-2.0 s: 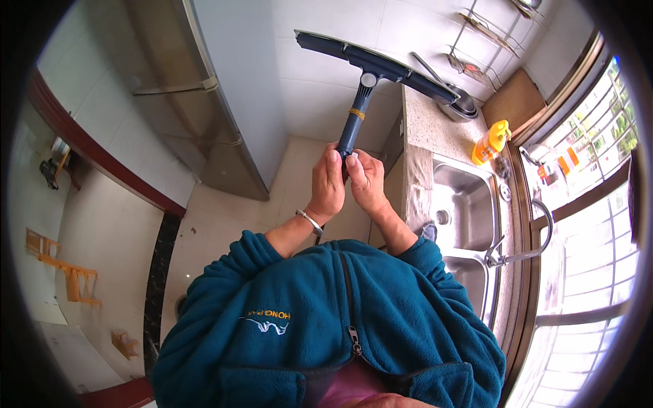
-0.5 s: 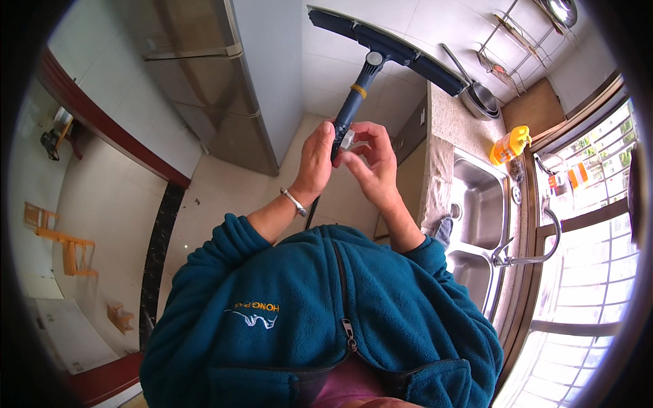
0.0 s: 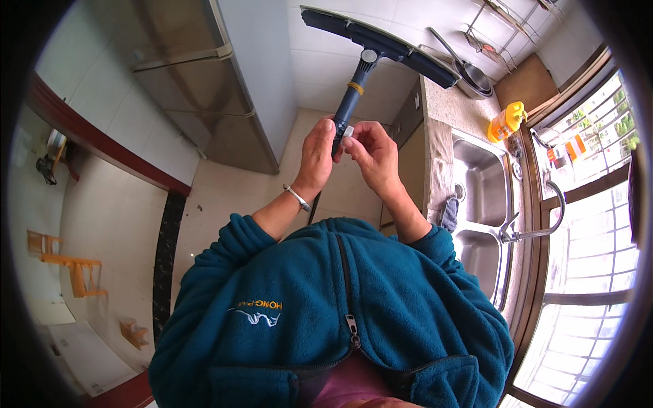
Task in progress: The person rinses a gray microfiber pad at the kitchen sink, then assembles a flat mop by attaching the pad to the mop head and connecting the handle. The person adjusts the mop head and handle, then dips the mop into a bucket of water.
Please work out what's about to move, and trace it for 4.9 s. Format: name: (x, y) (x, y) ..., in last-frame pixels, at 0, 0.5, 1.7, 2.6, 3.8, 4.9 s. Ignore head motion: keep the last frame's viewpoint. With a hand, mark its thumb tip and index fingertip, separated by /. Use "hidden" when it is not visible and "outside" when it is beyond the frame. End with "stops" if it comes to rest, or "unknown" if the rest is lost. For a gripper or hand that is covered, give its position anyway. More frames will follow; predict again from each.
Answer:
blue flat mop with telescopic metal handle: (355, 89) (378, 121) (381, 111) (376, 111) (378, 113) (387, 108)
left hand: (326, 120)/(345, 124) (340, 121)/(352, 139) (355, 122)/(364, 111) (336, 116)/(359, 111) (333, 118)/(354, 111) (343, 117)/(358, 106)
right hand: (343, 147)/(353, 131) (355, 150)/(365, 135) (363, 142)/(370, 121) (349, 137)/(361, 128) (350, 127)/(362, 133) (351, 128)/(364, 118)

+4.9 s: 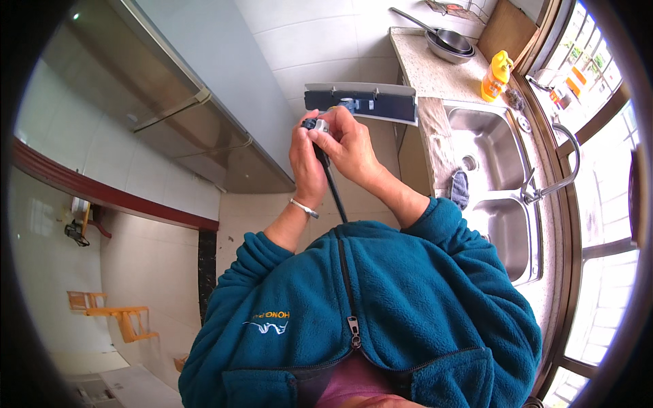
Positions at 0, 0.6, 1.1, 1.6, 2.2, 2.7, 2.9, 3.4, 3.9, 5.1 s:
blue flat mop with telescopic metal handle: (342, 105) (270, 89) (312, 112) (282, 108) (233, 93) (200, 156) (175, 165) (180, 87) (251, 72) (154, 267)
gray microfiber pad: (459, 189) (459, 189) (459, 189) (459, 189) (459, 189) (459, 189) (459, 189) (459, 189) (470, 172) (286, 217)
left hand: (300, 129)/(315, 113) (267, 117)/(255, 96) (295, 138)/(295, 116) (263, 135)/(255, 114) (214, 123)/(204, 108) (123, 115)/(119, 105) (94, 121)/(90, 121) (164, 116)/(153, 97) (239, 96)/(225, 74) (104, 281)/(100, 278)
right hand: (312, 135)/(325, 121) (397, 148)/(396, 144) (375, 116)/(365, 103) (372, 114)/(361, 97) (292, 147)/(285, 138) (299, 208)/(304, 202) (326, 205)/(323, 196) (454, 161)/(455, 149) (472, 175)/(467, 170) (302, 212)/(297, 204)

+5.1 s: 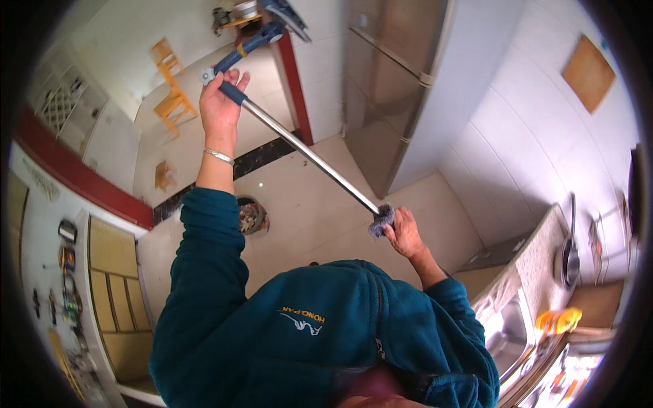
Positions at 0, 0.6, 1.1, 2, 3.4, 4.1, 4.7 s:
blue flat mop with telescopic metal handle: (267, 119) (209, 156) (226, 128) (255, 108) (295, 168) (318, 162) (282, 166)
gray microfiber pad: (382, 220) (371, 188) (285, 176) (298, 182) hidden hidden hidden
left hand: (223, 74)/(222, 69) (189, 137)/(182, 126) (232, 157)/(224, 142) (241, 132)/(239, 113) (182, 110)/(191, 119) (200, 90)/(218, 97) (151, 114)/(169, 121)
right hand: (385, 227)/(389, 220) (401, 206)/(396, 193) (315, 157)/(309, 162) (313, 164)/(312, 168) (445, 247)/(446, 229) (475, 272)/(482, 260) (376, 206)/(380, 199)

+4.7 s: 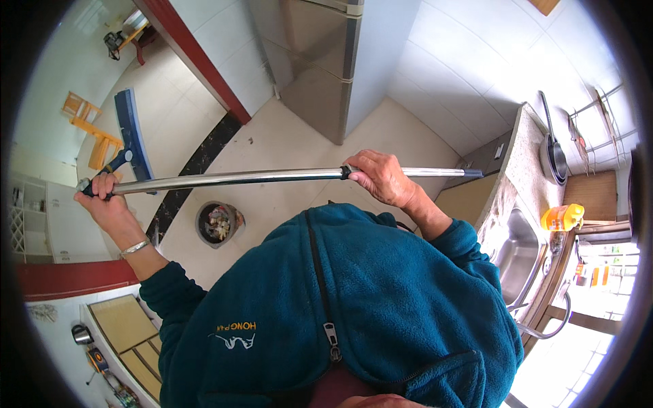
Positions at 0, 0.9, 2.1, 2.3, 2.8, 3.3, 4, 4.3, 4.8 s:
blue flat mop with telescopic metal handle: (225, 178) (183, 160) (169, 139) (170, 145) (158, 160) (120, 150) (132, 146) (186, 135) (207, 130)
left hand: (73, 195)/(92, 191) (101, 158)/(129, 140) (68, 130)/(102, 131) (70, 142)/(105, 141) (76, 139)/(107, 144) (34, 160)/(61, 150) (34, 160)/(46, 147) (96, 119)/(107, 117) (131, 106)/(144, 102)
right hand: (350, 177)/(350, 165) (301, 172)/(294, 185) (268, 163)/(276, 146) (267, 169)/(262, 143) (272, 173)/(263, 169) (367, 191)/(372, 159) (404, 180)/(409, 178) (339, 176)/(346, 169) (332, 190)/(338, 181)

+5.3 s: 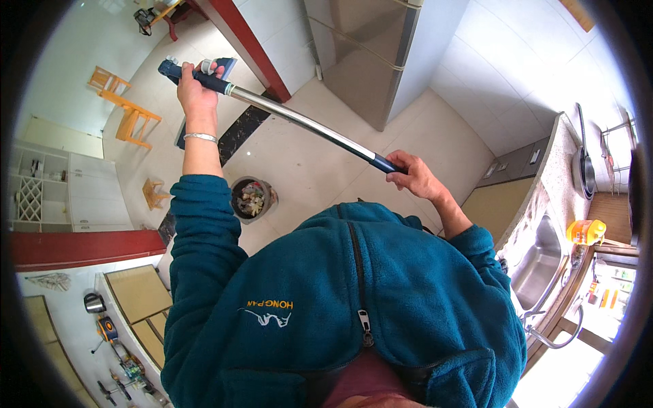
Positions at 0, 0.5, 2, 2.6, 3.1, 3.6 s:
blue flat mop with telescopic metal handle: (270, 106) (256, 103) (335, 118) (357, 67) (408, 70) (432, 76)
left hand: (187, 64)/(192, 66) (188, 73)/(200, 73) (306, 66)/(316, 72) (357, 78)/(373, 86) (413, 91)/(419, 91) (435, 95)/(446, 100)
right hand: (389, 178)/(388, 167) (392, 182)/(394, 171) (372, 124)/(370, 105) (391, 117)/(393, 103) (422, 109)/(421, 100) (418, 118)/(426, 103)

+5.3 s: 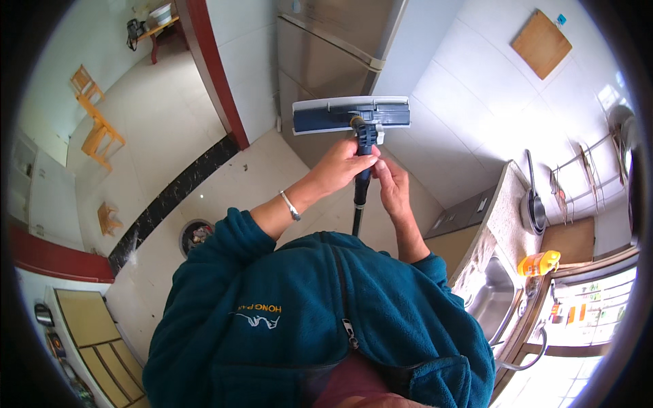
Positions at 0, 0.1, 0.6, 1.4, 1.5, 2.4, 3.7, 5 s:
blue flat mop with telescopic metal handle: (364, 146) (358, 146) (373, 168) (379, 155) (381, 155) (380, 150) (381, 147) (371, 144)
left hand: (377, 156)/(381, 157) (366, 166)/(373, 164) (341, 159)/(357, 180) (348, 155)/(361, 169) (350, 156)/(363, 171) (356, 160)/(368, 168) (360, 165)/(372, 166) (356, 159)/(366, 162)
right hand: (374, 162)/(370, 157) (387, 158)/(383, 152) (357, 182)/(365, 191) (356, 190)/(371, 172) (356, 192)/(371, 172) (360, 194)/(375, 174) (364, 200)/(380, 174) (371, 188)/(378, 169)

